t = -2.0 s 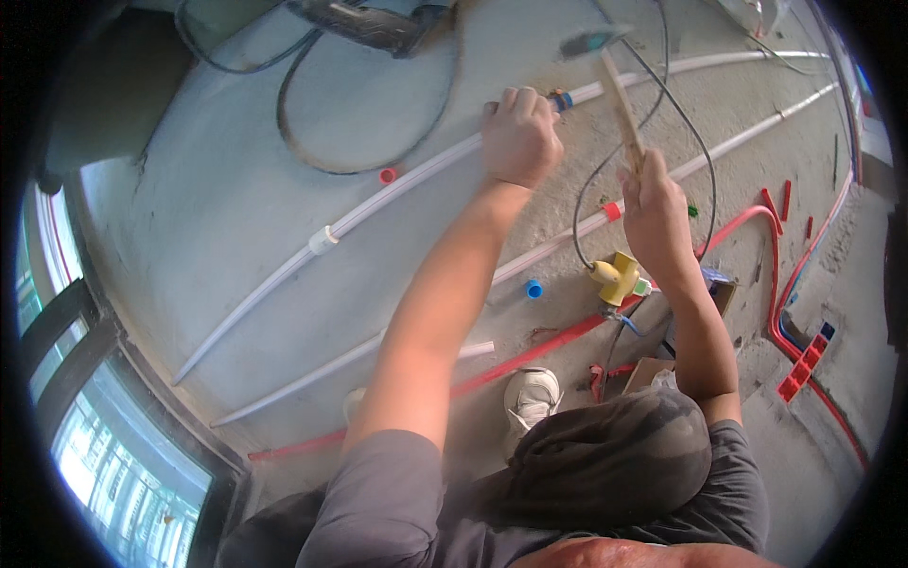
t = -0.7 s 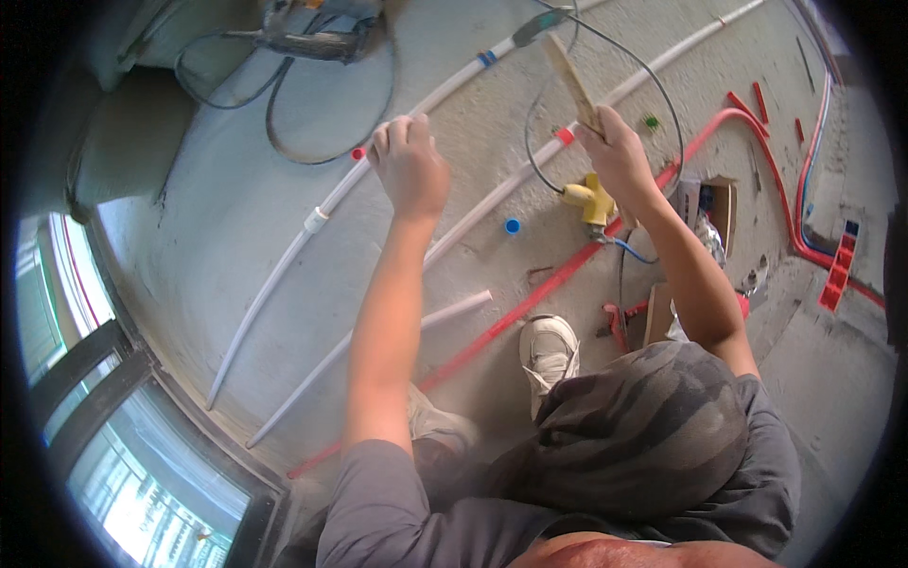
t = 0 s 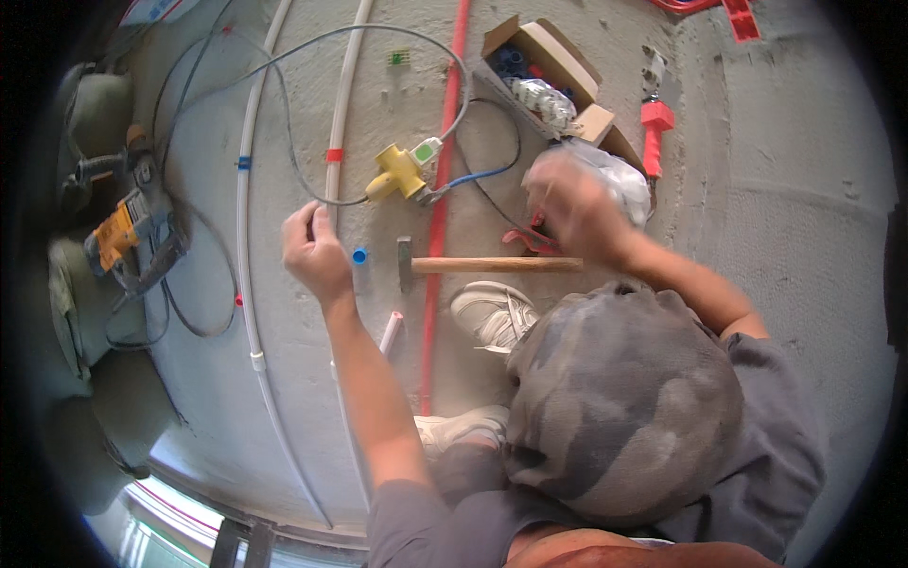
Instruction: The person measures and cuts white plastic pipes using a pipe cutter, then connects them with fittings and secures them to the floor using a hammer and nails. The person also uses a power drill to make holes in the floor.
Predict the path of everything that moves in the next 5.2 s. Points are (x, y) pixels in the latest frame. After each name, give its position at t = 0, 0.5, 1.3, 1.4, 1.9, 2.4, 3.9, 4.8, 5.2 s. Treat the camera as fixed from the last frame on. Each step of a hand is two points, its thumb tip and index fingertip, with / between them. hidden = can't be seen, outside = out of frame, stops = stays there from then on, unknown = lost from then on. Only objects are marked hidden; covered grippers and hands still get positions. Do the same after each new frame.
hammer with wooden handle: (480, 264) (480, 264) (480, 264) (480, 264) (480, 264) (457, 244) (360, 138) (354, 124) (354, 147)
small metal nail: hidden hidden hidden (618, 116) (394, 225) (330, 145) hidden hidden hidden
left hand: (320, 210)/(316, 204) (329, 243)/(327, 240) (340, 249)/(337, 244) (342, 244)/(338, 238) (387, 241)/(379, 215) (321, 150)/(326, 143) (346, 170)/(335, 159) (346, 171)/(342, 168) (345, 166)/(342, 163)
right hand: (543, 201)/(537, 185) (547, 87)/(546, 84) (609, 135)/(615, 143) (618, 115)/(617, 127) (407, 227)/(416, 228) (486, 274)/(466, 253) (399, 171)/(375, 136) (390, 160)/(387, 138) (396, 163)/(402, 148)

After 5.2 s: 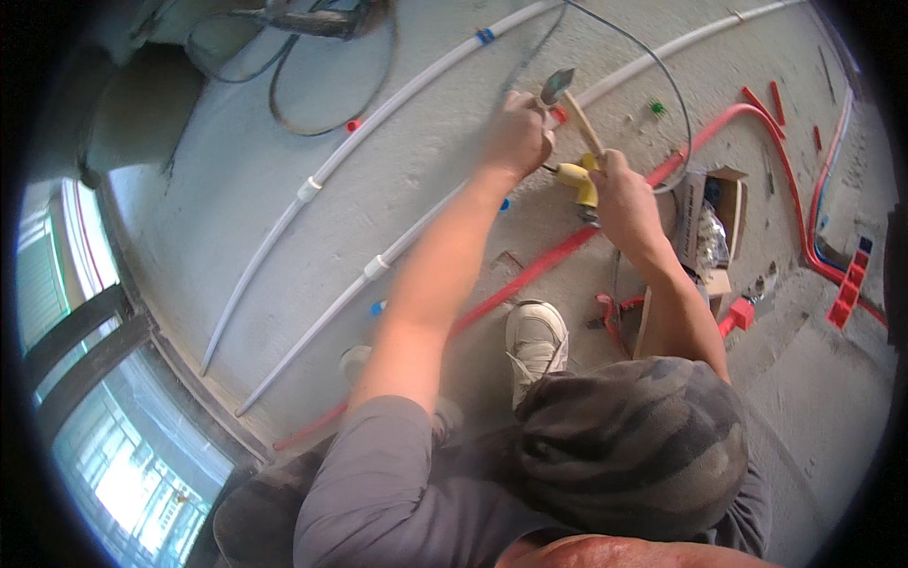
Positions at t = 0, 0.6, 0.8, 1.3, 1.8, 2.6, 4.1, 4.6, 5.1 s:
hammer with wooden handle: (583, 128) (604, 116) (591, 127) (425, 290) (438, 346) stops
long white plastic pipe: (357, 138) (357, 138) (357, 138) (357, 138) (357, 138) (368, 140) (347, 164) (392, 121) (344, 162)
left hand: (548, 127)/(547, 122) (549, 127)/(543, 122) (550, 124)/(549, 121) (253, 374)/(258, 363) (323, 419)/(314, 416) (239, 321)/(227, 313) (219, 345)/(213, 347) (212, 342)/(204, 343) (247, 338)/(239, 329)
right hand: (596, 172)/(608, 167) (605, 164)/(617, 157) (599, 167)/(609, 165) (484, 297)/(461, 272) (433, 271)/(401, 249) (474, 282)/(464, 247) (292, 235)/(294, 228) (539, 151)/(512, 107) (360, 82)/(379, 85)

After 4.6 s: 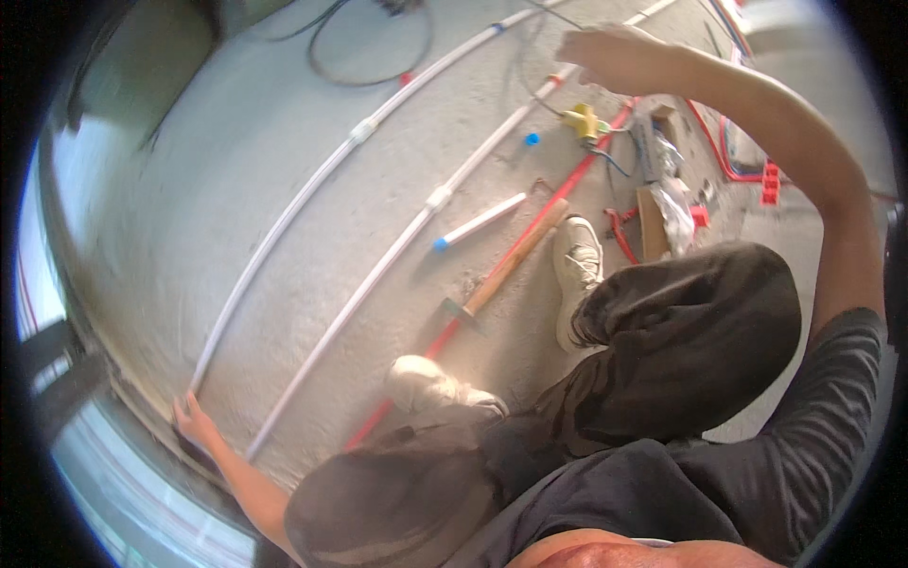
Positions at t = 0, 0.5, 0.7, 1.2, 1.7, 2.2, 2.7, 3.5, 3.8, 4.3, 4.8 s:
grey and orange power drill: outside outside outside outside outside (443, 81) (515, 46) (454, 78) (456, 83) (499, 60) (501, 103)
steel drill bit: (686, 121) (686, 121) (686, 121) (686, 121) (686, 121) (686, 121) (686, 121) (665, 120) (658, 120) (610, 2) outside
long white plastic pipe: (377, 118) (379, 120) (453, 57) stops
left hand: (187, 388)/(175, 393) (249, 347)/(237, 339) (291, 380)/(284, 379) (342, 413)/(337, 412) (299, 231)/(269, 210) (305, 152)/(284, 115) (436, 98)/(421, 42) (422, 175)/(382, 124) (416, 175)/(377, 112) (442, 152)/(414, 93) (463, 152)/(435, 102)
right hand: (579, 81)/(556, 57) (444, 31)/(441, 44) outside/(360, 15) outside (566, 54)/(528, 24) (455, 160)/(442, 141) (681, 132)/(678, 128) (673, 111)/(671, 113) (664, 124)/(660, 121) outside outside

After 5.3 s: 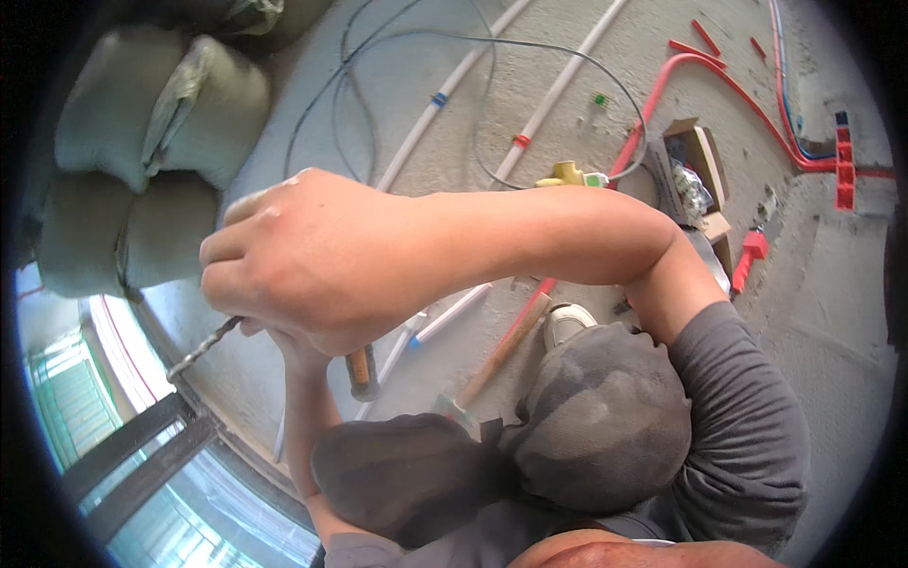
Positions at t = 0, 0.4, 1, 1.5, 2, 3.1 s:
grey and orange power drill: (355, 358) (350, 321) (348, 295) (342, 276) (316, 270) outside
steel drill bit: (204, 348) (185, 328) (271, 268) (233, 279) (300, 185) (268, 555)
left hand: (334, 290)/(290, 244) (323, 276)/(286, 242) (350, 264)/(336, 242) (392, 266)/(332, 234) (354, 270)/(359, 265) outside/(335, 558)
right hand: (262, 319)/(254, 295) (245, 330)/(242, 311) (279, 277)/(281, 248) (233, 276)/(221, 274) (459, 258)/(454, 206) outside

